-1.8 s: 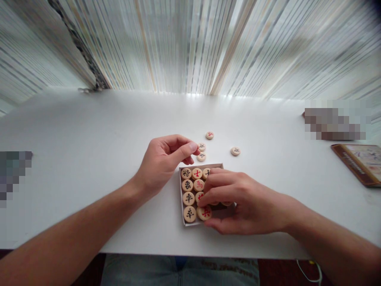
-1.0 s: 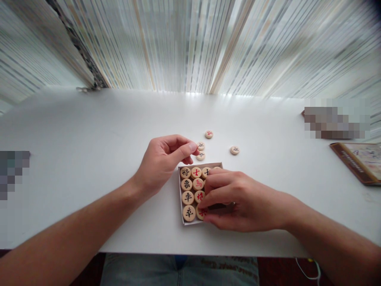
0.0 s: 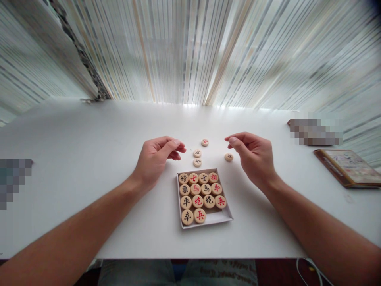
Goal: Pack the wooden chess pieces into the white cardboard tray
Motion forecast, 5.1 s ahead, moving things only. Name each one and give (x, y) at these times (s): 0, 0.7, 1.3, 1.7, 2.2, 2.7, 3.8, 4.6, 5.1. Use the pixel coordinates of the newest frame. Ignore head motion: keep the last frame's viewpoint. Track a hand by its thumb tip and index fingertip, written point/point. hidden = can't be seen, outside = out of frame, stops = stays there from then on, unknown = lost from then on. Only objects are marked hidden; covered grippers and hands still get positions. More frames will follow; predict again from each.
round wooden chess piece with black character: (197, 162) (197, 162) (197, 162) (198, 163) (195, 164) (196, 160) (207, 166) stops
left hand: (182, 141)/(184, 149) (184, 155)/(189, 155) (190, 155)/(191, 154) (193, 163)/(201, 159) (194, 169)/(200, 161) (198, 166)/(196, 159) (209, 172)/(209, 166) (211, 170)/(210, 166) (208, 167)/(209, 158)
right hand: (229, 139)/(225, 142) (222, 146)/(218, 150) (228, 138)/(224, 143) (225, 141)/(222, 146) (219, 147)/(216, 152) (214, 152)/(211, 156) (203, 171)/(203, 172) (205, 171)/(203, 169) (209, 165)/(204, 164)

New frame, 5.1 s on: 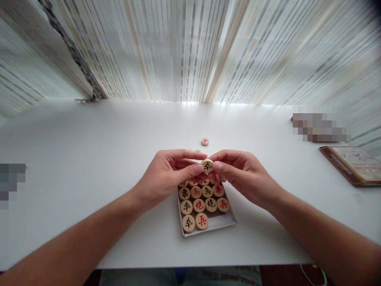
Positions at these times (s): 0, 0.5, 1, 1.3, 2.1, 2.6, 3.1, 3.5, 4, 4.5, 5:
left hand: (209, 169)/(210, 159) (208, 169)/(210, 158) (214, 176)/(212, 163) (216, 173)/(215, 160) (215, 177)/(217, 161) (214, 170)/(209, 160) (214, 174)/(214, 167) (216, 179)/(216, 165) (209, 172)/(211, 163) (215, 174)/(209, 156) (214, 169)/(213, 160)
right hand: (210, 167)/(205, 165) (211, 170)/(207, 161) (205, 186)/(206, 171) (204, 187)/(209, 170) (206, 172)/(208, 169) (203, 184)/(204, 166) (205, 186)/(210, 172) (206, 181)/(210, 171) (208, 175)/(208, 165) (208, 173)/(206, 158) (206, 176)/(202, 164)

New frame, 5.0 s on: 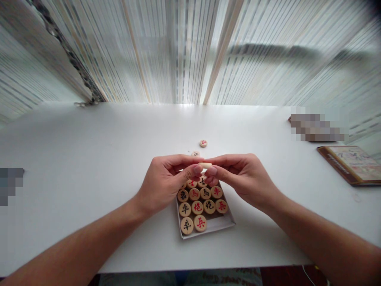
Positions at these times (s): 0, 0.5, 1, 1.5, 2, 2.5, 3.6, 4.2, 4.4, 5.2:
round wooden chess piece with black character: (205, 166) (206, 171) (206, 177) (207, 174) (208, 178) (208, 178) (205, 174) (207, 176) (213, 171) (216, 221)
left hand: (211, 171)/(211, 162) (211, 183)/(214, 164) (213, 192)/(222, 176) (212, 188)/(212, 169) (213, 188)/(216, 175) (218, 190)/(216, 173) (200, 174)/(205, 175) (195, 173)/(202, 174) (189, 167)/(199, 169) (191, 165)/(200, 166)
right hand: (204, 178)/(200, 166) (203, 175)/(211, 187) (198, 189)/(212, 190) (201, 189)/(207, 184) (200, 189)/(213, 189) (203, 183)/(212, 187) (200, 188)/(199, 173) (205, 186)/(202, 179) (211, 181)/(207, 172) (221, 227)/(216, 223)

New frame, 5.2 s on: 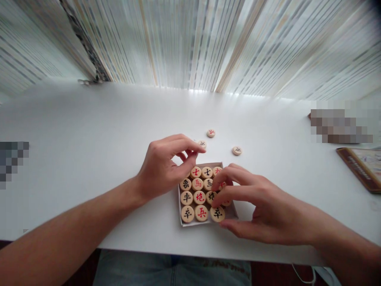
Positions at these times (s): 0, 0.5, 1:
right hand: (223, 220)/(218, 214) (222, 217)/(216, 214) (224, 217)/(221, 227)

